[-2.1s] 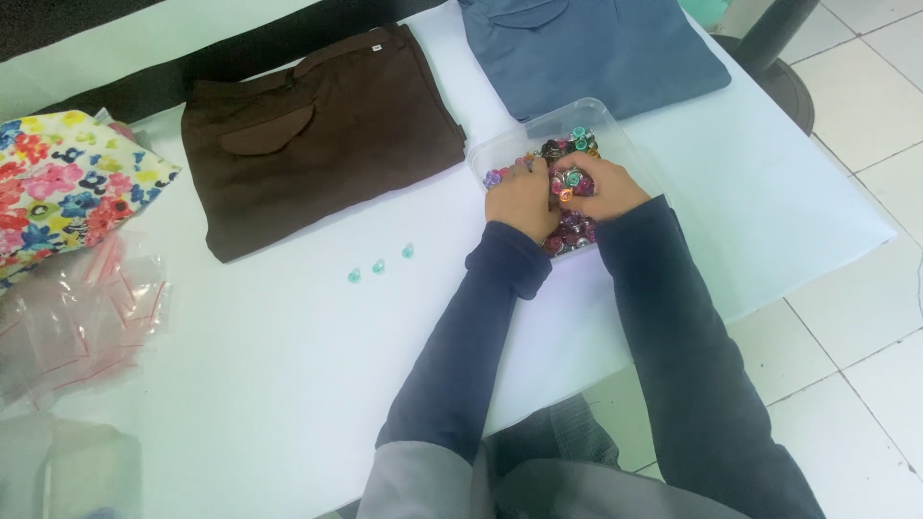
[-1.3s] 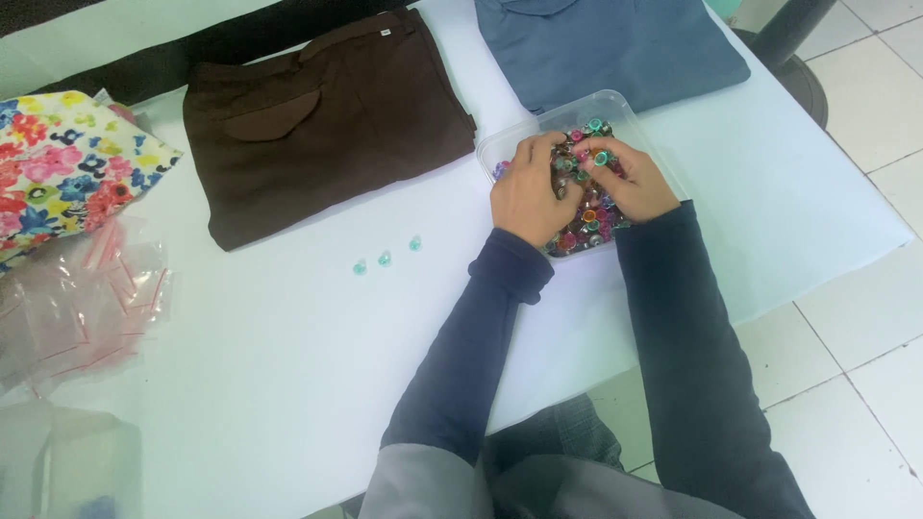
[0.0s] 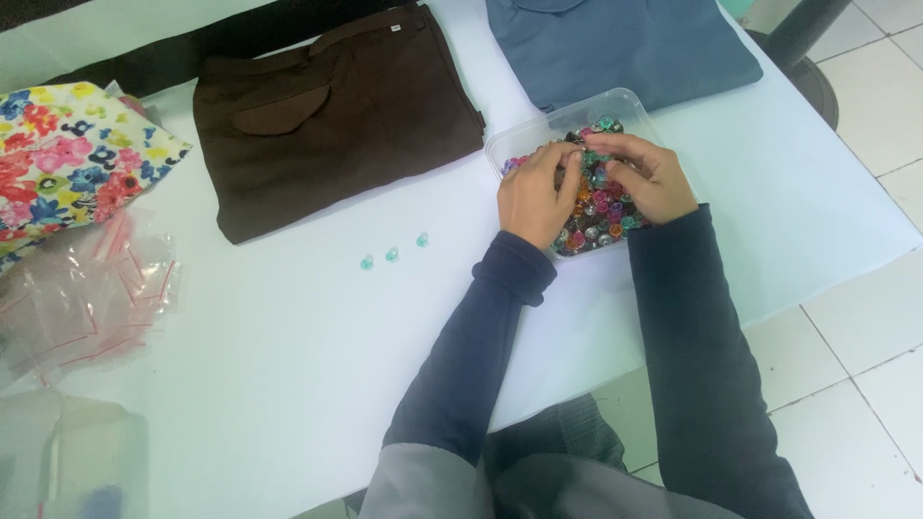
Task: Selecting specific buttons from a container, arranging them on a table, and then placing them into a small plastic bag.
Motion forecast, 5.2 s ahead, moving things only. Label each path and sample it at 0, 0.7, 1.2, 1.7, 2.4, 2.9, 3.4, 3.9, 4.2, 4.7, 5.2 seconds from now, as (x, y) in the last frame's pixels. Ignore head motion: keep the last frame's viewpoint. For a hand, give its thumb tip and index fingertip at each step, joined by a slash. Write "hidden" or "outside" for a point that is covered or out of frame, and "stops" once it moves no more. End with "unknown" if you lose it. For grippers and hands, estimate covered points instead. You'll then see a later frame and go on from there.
translucent teal button: hidden (575, 144) (433, 218) (334, 274) stops
left hand: (577, 156)/(578, 156) (574, 154)/(571, 145) (436, 219)/(433, 211) (344, 277)/(340, 270) (349, 275)/(345, 262) (347, 278)/(346, 266) (347, 282)/(347, 267) (347, 283)/(348, 267) (353, 285)/(344, 258) (361, 272)/(358, 238) (584, 236)/(585, 225)
right hand: (606, 163)/(586, 134) (579, 153)/(579, 140) (445, 228)/(434, 214) (398, 269)/(393, 249) (408, 256)/(406, 248) (411, 256)/(404, 243) (431, 242)/(431, 232) (430, 242)/(430, 231) (433, 242)/(429, 226) (438, 242)/(428, 221) (605, 222)/(596, 201)

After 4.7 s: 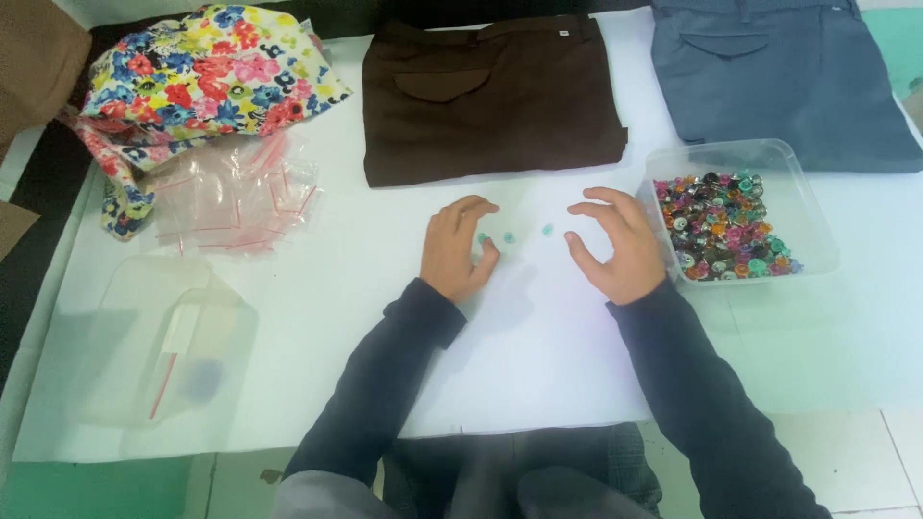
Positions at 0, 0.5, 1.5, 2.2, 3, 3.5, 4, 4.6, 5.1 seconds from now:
left hand: (487, 241)/(496, 209) (712, 270)/(714, 259) (690, 239)/(690, 222) (710, 238)/(721, 200) (726, 209)/(733, 194) (701, 215)/(725, 177) (696, 233)/(699, 217) (703, 242)/(712, 204) (707, 230)/(707, 220)
right hand: (573, 233)/(571, 211) (733, 263)/(727, 240) (689, 260)/(701, 208) (725, 229)/(728, 188) (724, 223)/(721, 205) (738, 205)/(737, 200) (774, 214)/(753, 186) (719, 237)/(722, 196) (729, 221)/(726, 205)

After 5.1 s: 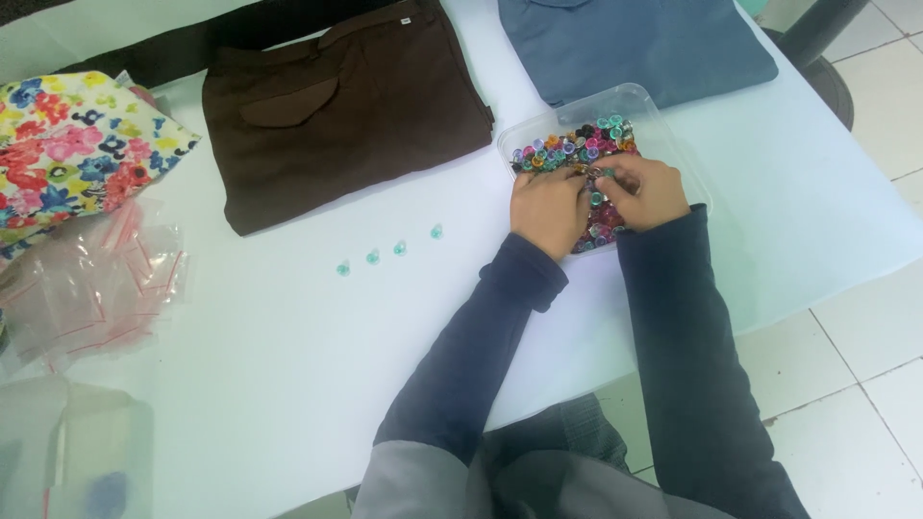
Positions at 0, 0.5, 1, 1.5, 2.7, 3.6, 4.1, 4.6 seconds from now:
translucent teal button: hidden hidden (601, 180) (590, 160) (446, 253) (457, 252) stops
left hand: (585, 194)/(586, 183) (596, 209)/(594, 196) (599, 200)/(595, 196) (588, 167)/(586, 163) (439, 263)/(437, 259) (412, 248)/(410, 238) (399, 257)/(393, 236) (387, 254)/(389, 247)
right hand: (603, 180)/(597, 165) (611, 173)/(596, 152) (613, 181)/(596, 167) (592, 165)/(589, 152) (452, 257)/(447, 252) stops

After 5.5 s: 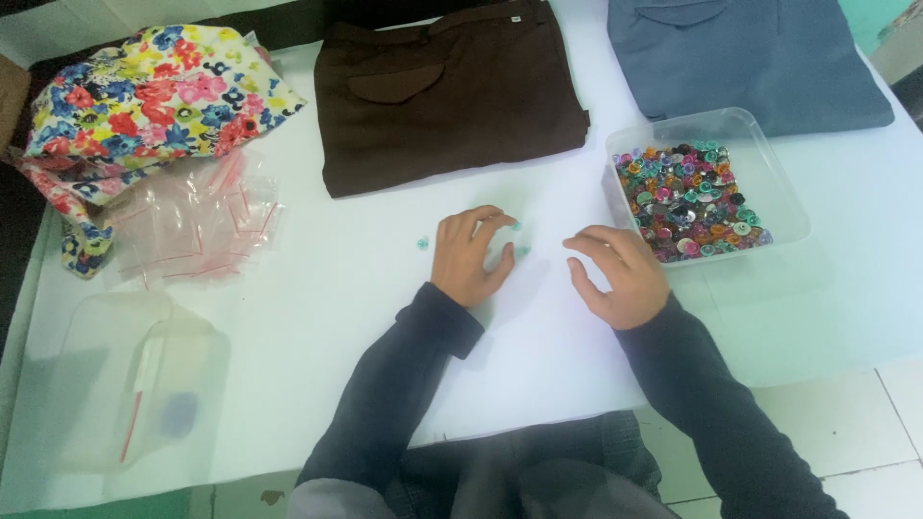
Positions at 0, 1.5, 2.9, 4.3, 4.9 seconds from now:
translucent teal button: hidden hidden (704, 174) (507, 255) (506, 254)
left hand: (509, 246)/(513, 222) (666, 196)/(673, 167) (697, 181)/(719, 164) (492, 248)/(490, 225) (495, 241)/(494, 226)
right hand: (568, 258)/(562, 242) (700, 186)/(694, 164) (709, 177)/(710, 150) (509, 260)/(509, 250) (505, 259)/(509, 246)

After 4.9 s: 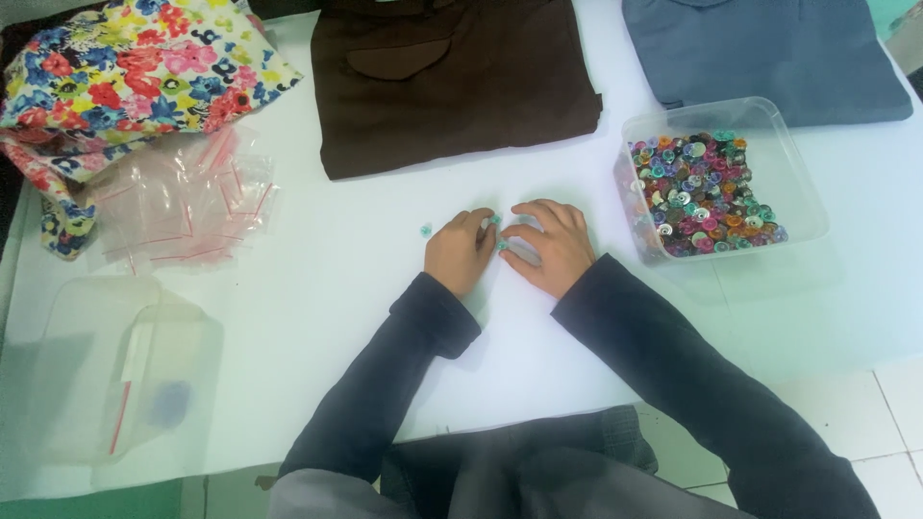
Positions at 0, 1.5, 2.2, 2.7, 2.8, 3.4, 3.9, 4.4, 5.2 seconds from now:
left hand: (491, 231)/(490, 216) (504, 252)/(498, 230) (688, 230)/(692, 207) (658, 222)/(662, 184) (656, 220)/(662, 182) (686, 188)/(682, 177) (712, 189)/(721, 167) (697, 195)/(711, 172) (709, 206)/(708, 187)
right hand: (500, 251)/(504, 236) (532, 245)/(535, 226) (689, 226)/(705, 178) (677, 215)/(668, 164) (677, 214)/(669, 168) (711, 184)/(704, 157) (721, 187)/(712, 149) (724, 197)/(712, 152) (745, 171)/(711, 147)

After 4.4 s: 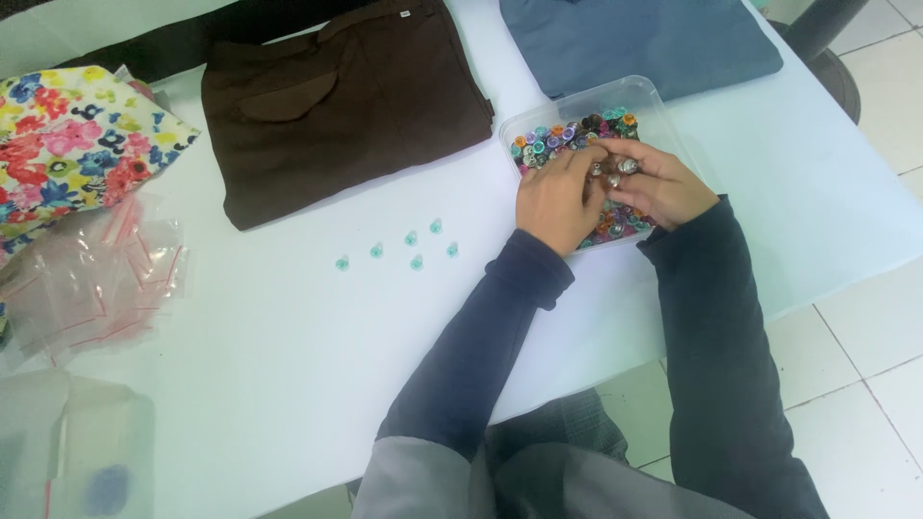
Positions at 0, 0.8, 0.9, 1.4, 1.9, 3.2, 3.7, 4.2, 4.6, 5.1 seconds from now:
translucent teal button: hidden hidden hidden hidden (600, 168) (562, 171) (401, 261) (395, 277) stops
left hand: (595, 184)/(602, 159) (605, 193)/(602, 175) (608, 197)/(599, 185) (591, 201)/(595, 195) (592, 179)/(591, 177) (559, 178)/(559, 164) (404, 266)/(403, 260) (395, 284)/(395, 276) (398, 291)/(396, 281) (401, 296)/(393, 276)
right hand: (616, 181)/(597, 140) (628, 154)/(597, 136) (629, 150)/(599, 137) (604, 216)/(597, 168) (618, 173)/(607, 159) (564, 177)/(564, 166) (423, 258)/(414, 248) (427, 278)/(426, 260) (432, 278)/(433, 267) (464, 256)/(457, 241)

